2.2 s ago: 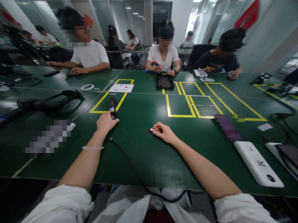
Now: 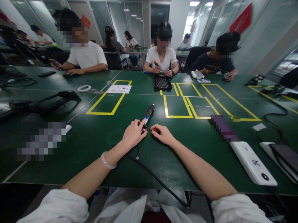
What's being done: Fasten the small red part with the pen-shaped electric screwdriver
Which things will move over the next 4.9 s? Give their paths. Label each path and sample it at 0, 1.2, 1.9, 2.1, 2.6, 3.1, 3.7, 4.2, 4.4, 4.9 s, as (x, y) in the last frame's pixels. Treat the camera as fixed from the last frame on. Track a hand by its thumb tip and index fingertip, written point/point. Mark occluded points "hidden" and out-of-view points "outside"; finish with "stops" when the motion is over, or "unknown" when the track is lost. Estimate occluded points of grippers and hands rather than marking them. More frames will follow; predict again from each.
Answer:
pen-shaped electric screwdriver: (147, 118) (104, 106) stops
small red part: (144, 130) (101, 115) (142, 124) (148, 131) stops
left hand: (146, 131)/(146, 120) (104, 117)/(100, 115) (141, 126)/(144, 123) (148, 134)/(150, 130) (149, 134)/(149, 132) (149, 133)/(149, 132) (149, 133)/(149, 131) (117, 114)/(113, 108) (107, 117)/(100, 113) (108, 118)/(102, 114)

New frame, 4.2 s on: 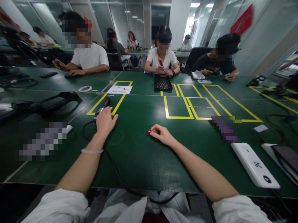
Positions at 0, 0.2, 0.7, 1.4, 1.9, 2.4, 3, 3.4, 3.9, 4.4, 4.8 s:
pen-shaped electric screwdriver: (104, 107) (103, 108) (104, 109) (134, 115) (150, 122) (150, 123) (150, 121) (141, 115) (115, 108) (105, 108) (106, 107)
small red part: (149, 132) (149, 132) (149, 133) (149, 131) (151, 132) (150, 132) (149, 132) (137, 125) (119, 121) (103, 116) (103, 116)
left hand: (118, 115)/(113, 108) (107, 118)/(100, 113) (109, 118)/(102, 114) (135, 128)/(133, 118) (148, 137)/(149, 125) (148, 137)/(149, 125) (148, 133)/(148, 124) (139, 127)/(137, 118) (115, 117)/(111, 112) (106, 115)/(101, 111) (107, 117)/(104, 114)

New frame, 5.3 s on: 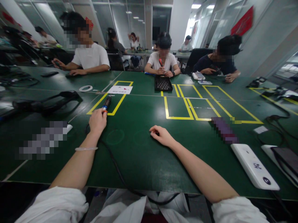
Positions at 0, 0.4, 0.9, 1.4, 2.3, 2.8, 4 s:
pen-shaped electric screwdriver: (106, 106) (105, 109) (105, 109) (105, 109) (105, 109) (105, 109) (120, 111)
small red part: (126, 123) (147, 129) (150, 133) (149, 132) stops
left hand: (107, 113)/(106, 112) (146, 132)/(147, 129) (151, 136)/(152, 134) (149, 134)/(149, 133) (149, 134)/(150, 132) (149, 134)/(149, 133) (123, 123)/(118, 114)

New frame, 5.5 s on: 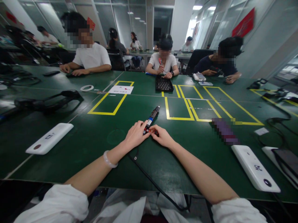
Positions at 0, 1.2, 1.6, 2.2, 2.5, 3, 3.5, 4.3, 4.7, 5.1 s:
pen-shaped electric screwdriver: (150, 120) (102, 106) (101, 106) (98, 109) (98, 109) (98, 109) (98, 109) (98, 109) (98, 109) (100, 106)
small red part: (150, 131) hidden (100, 116) (118, 122) (129, 125) (150, 132) stops
left hand: (150, 132)/(149, 122) (104, 117)/(98, 110) (104, 117)/(98, 114) (127, 118)/(127, 118) (151, 131)/(153, 124) (151, 131)/(154, 126) (151, 132)/(151, 130) (150, 132)/(150, 131) (145, 126)/(147, 126) (109, 116)/(101, 110)
right hand: (153, 135)/(149, 131) (152, 134)/(151, 132) (151, 133)/(150, 133) (151, 128)/(151, 132) (152, 128)/(152, 128) (150, 131)/(150, 131) (151, 130)/(152, 130) (151, 128)/(153, 130) (150, 131)/(152, 130) (150, 132)/(151, 131)

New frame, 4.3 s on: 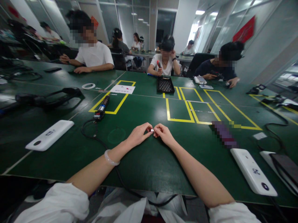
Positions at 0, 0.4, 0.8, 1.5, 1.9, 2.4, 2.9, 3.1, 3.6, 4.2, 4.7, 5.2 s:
pen-shaped electric screwdriver: (102, 107) (102, 107) (103, 104) (114, 108) (138, 114) (153, 121) (154, 120) (154, 119) (142, 112) (103, 106) (101, 106) (100, 109)
left hand: (153, 132)/(152, 131) (148, 126)/(149, 126) (111, 115)/(103, 108) (117, 119)/(112, 114) (137, 127)/(135, 118) (149, 135)/(150, 124) (152, 135)/(152, 124) (153, 132)/(151, 123) (139, 124)/(136, 116) (104, 117)/(97, 111) (100, 113)/(95, 113) (147, 131)/(149, 127)

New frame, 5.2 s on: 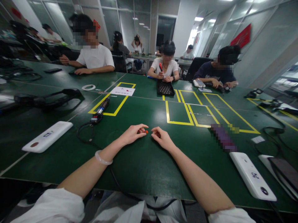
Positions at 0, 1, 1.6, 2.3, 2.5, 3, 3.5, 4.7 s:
pen-shaped electric screwdriver: (100, 111) (100, 111) (100, 111) (100, 111) (100, 111) (101, 108) (106, 109) (152, 125)
left hand: (146, 134)/(149, 129) (150, 135)/(151, 134) (151, 136)/(152, 134) (149, 133)/(149, 132) (127, 117)/(125, 113) (105, 118)/(99, 115) (111, 119)/(106, 116) (149, 139)/(150, 127)

